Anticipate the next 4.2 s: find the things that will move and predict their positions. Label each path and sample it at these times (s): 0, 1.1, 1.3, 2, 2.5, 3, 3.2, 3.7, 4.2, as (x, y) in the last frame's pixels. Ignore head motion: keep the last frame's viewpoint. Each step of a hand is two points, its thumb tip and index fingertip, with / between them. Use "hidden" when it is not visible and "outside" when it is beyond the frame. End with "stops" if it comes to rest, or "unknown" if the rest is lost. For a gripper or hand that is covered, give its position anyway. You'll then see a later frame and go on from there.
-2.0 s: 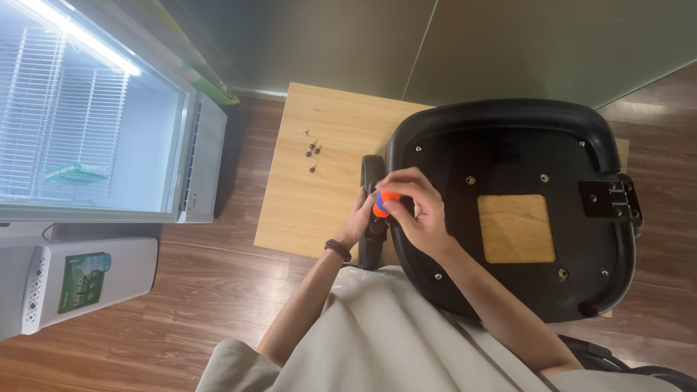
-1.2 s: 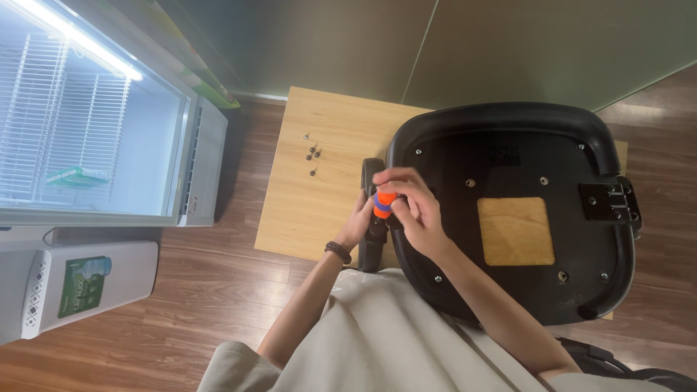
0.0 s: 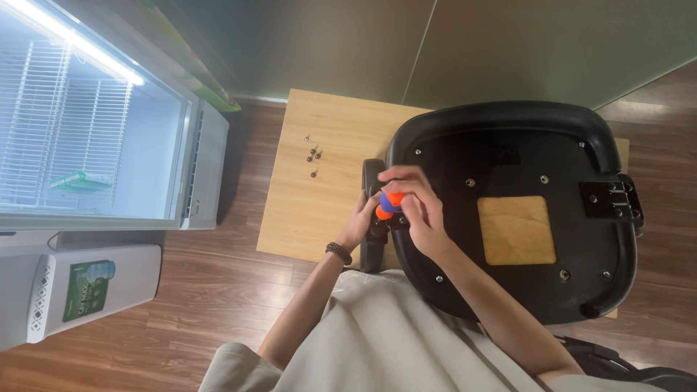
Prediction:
right hand: (400, 195)/(386, 189) (397, 196)/(390, 187) (386, 211)/(395, 191) (395, 199)/(389, 188) (403, 194)/(393, 184) (395, 198)/(389, 178) (395, 203)/(392, 189) (401, 199)/(399, 185) (406, 192)/(398, 179)

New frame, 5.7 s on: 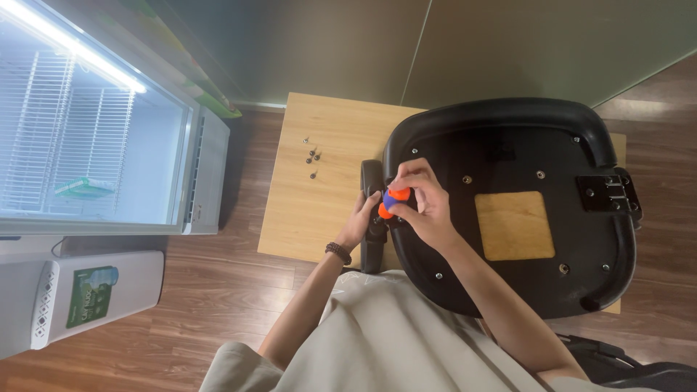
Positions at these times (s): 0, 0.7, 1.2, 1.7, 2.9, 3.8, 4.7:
orange and blue screwdriver: (391, 203) (390, 199) (390, 199) (390, 202) (395, 192) (389, 193) (398, 190)
right hand: (396, 202)/(393, 187) (396, 196)/(393, 175) (393, 204)/(394, 189) (390, 208)/(395, 190) (400, 193)/(406, 173) (400, 186)/(394, 171) (409, 182)/(406, 170)

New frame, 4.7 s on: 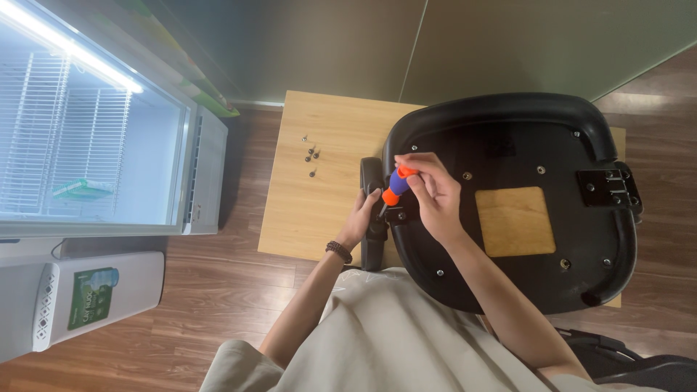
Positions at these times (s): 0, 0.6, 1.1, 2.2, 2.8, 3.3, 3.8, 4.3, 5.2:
orange and blue screwdriver: (396, 187) (398, 189) (389, 193) (392, 192) (389, 192) (392, 191) (398, 187) (399, 184) (407, 201)
right hand: (407, 179)/(404, 167) (414, 175)/(399, 164) (400, 184)/(388, 176) (409, 177)/(391, 173) (392, 192)/(386, 161) (393, 191)/(390, 163) (398, 190)/(399, 160) (399, 189)/(401, 160) (377, 211)/(384, 198)

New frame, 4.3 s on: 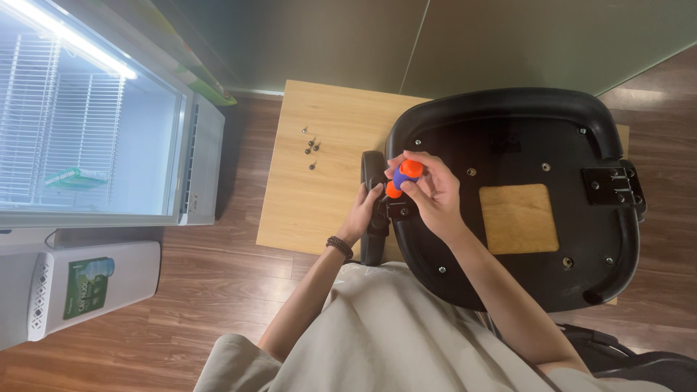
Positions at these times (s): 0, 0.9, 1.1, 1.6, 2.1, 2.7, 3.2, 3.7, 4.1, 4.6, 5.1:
orange and blue screwdriver: (402, 180) (409, 197) (406, 200) (409, 198) (401, 160) (346, 126) (346, 133) (338, 144) (357, 129) (355, 125) (332, 146)
left hand: (378, 185)/(383, 184) (378, 190)/(384, 187) (378, 194)/(388, 188) (378, 192)/(383, 185) (385, 194)/(383, 187) (384, 197)/(367, 189) (387, 200)/(382, 193) (387, 198)/(382, 191) (388, 199)/(380, 188) (391, 201)/(381, 190) (389, 202)/(377, 179)
right hand: (402, 184)/(405, 155) (379, 207)/(386, 193) (380, 215)/(389, 201) (380, 207)/(386, 194) (368, 160)/(371, 151) (332, 138)/(331, 139) (329, 139)/(328, 141) (327, 159)/(320, 154) (332, 133)/(335, 136) (338, 129)/(334, 126) (313, 161)/(309, 154)

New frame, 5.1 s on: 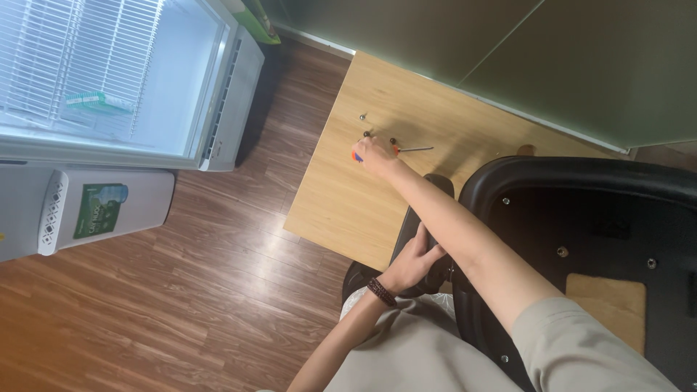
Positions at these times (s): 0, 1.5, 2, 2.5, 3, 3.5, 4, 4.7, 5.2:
orange and blue screwdriver: (386, 152) (395, 149) (382, 141) (382, 139) (421, 95) (561, 152) (547, 146) (555, 153) (559, 155)
black chair seat: (597, 281) (597, 281) (597, 281) (597, 281) (597, 281) (597, 281) (586, 273) (566, 272) (573, 275)
black loop armrest: (423, 240) (426, 244) (432, 242) (433, 241) (443, 234) (434, 232) (432, 230) (422, 229) (395, 223)
left hand: (447, 244)/(436, 213) (453, 245)/(442, 231) (455, 246)/(446, 217) (458, 243)/(450, 217) (467, 240)/(457, 226) (453, 225)/(432, 207) (447, 219)/(437, 204) (436, 215)/(434, 207) (410, 198)/(399, 195)
right hand: (361, 162)/(359, 152) (377, 148)/(378, 135) (369, 145)/(374, 130) (370, 141)/(376, 127) (396, 84)/(403, 78) (530, 126)/(524, 132) (509, 168)/(528, 145) (524, 175)/(521, 146) (526, 174)/(522, 145)

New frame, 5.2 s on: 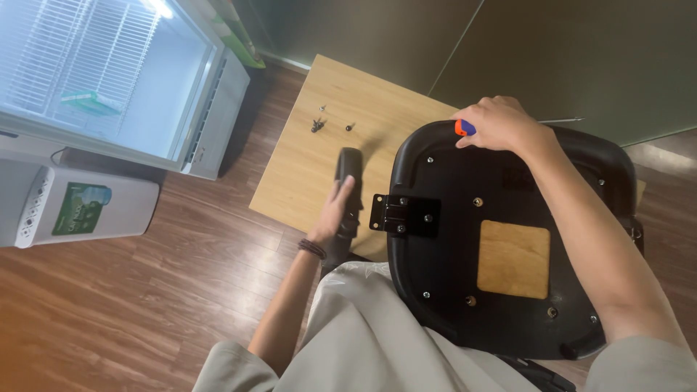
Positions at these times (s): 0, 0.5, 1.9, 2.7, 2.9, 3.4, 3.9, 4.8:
orange and blue screwdriver: (485, 126) (483, 126) (479, 120) (528, 134) (656, 184) outside outside outside
black chair seat: (512, 240) (515, 240) (509, 227) (525, 225) (506, 224) (528, 232) (526, 231) (525, 226)
black loop armrest: (345, 207) (281, 206) (297, 200) stops
left hand: (353, 180)/(350, 181) (327, 185)/(303, 184) (366, 172)/(352, 165) (405, 182)/(400, 159) (394, 174)/(391, 154) (405, 166)/(404, 145) (403, 163)/(401, 144) (402, 161)/(400, 142)
right hand: (457, 147)/(453, 121) (459, 146)/(455, 123) (455, 142)/(455, 118) (496, 145)/(507, 120) (621, 177)/(649, 153) outside outside (694, 235)/outside

